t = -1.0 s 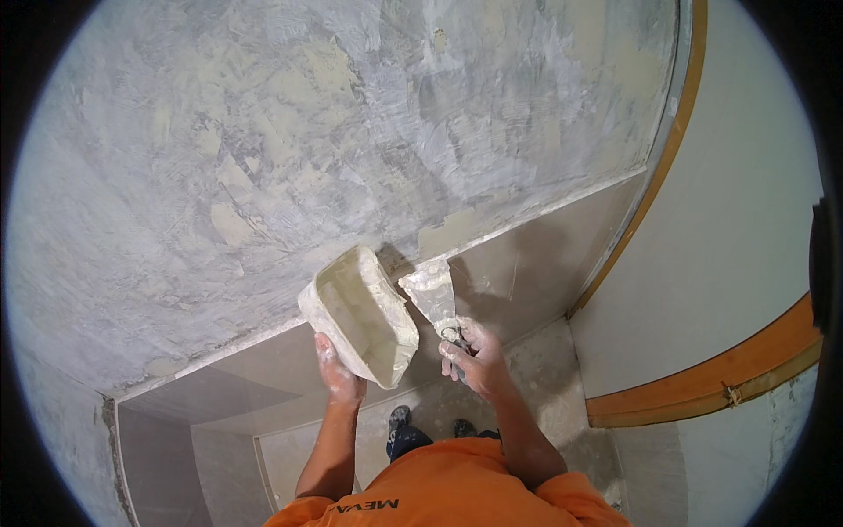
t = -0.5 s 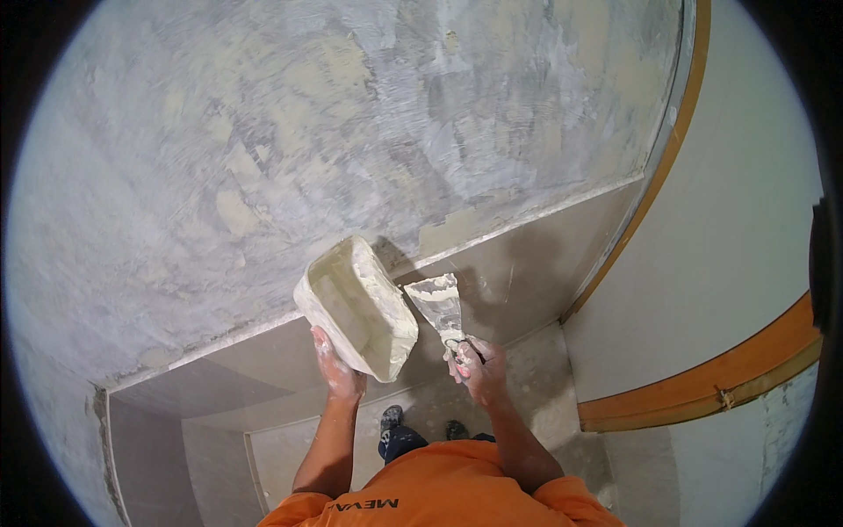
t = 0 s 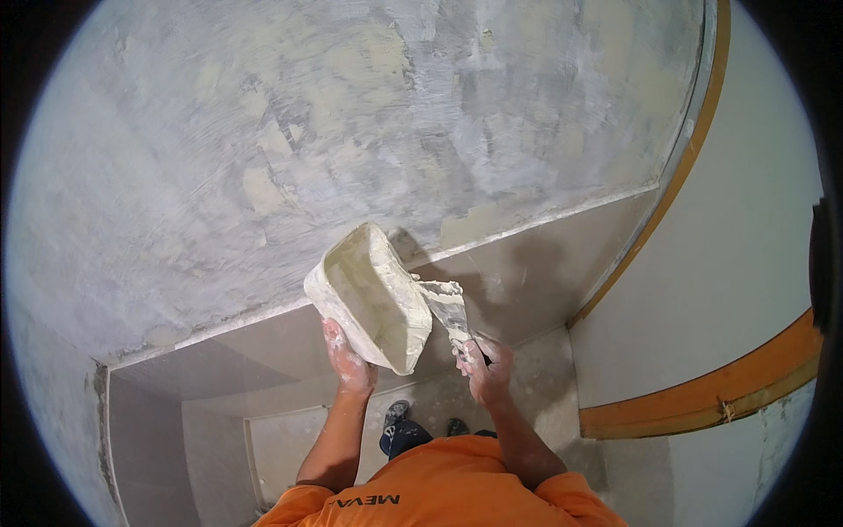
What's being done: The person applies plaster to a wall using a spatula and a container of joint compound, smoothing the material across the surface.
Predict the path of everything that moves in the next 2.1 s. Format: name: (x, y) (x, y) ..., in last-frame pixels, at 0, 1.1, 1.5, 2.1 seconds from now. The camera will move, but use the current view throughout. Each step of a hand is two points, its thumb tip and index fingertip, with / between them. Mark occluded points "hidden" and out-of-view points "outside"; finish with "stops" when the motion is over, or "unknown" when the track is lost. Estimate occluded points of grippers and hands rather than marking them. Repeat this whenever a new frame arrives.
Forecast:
white plastic tub of joint compound: (369, 298) (369, 285) (342, 269) (357, 299)
metal spatula with black handle: (456, 324) (472, 312) (460, 322) (471, 321)
left hand: (321, 321)/(341, 296) (322, 309)/(334, 285) (316, 313)/(299, 286) (358, 333)/(326, 293)
right hand: (467, 344)/(456, 348) (477, 334)/(482, 325) (476, 360)/(484, 334) (486, 355)/(491, 337)

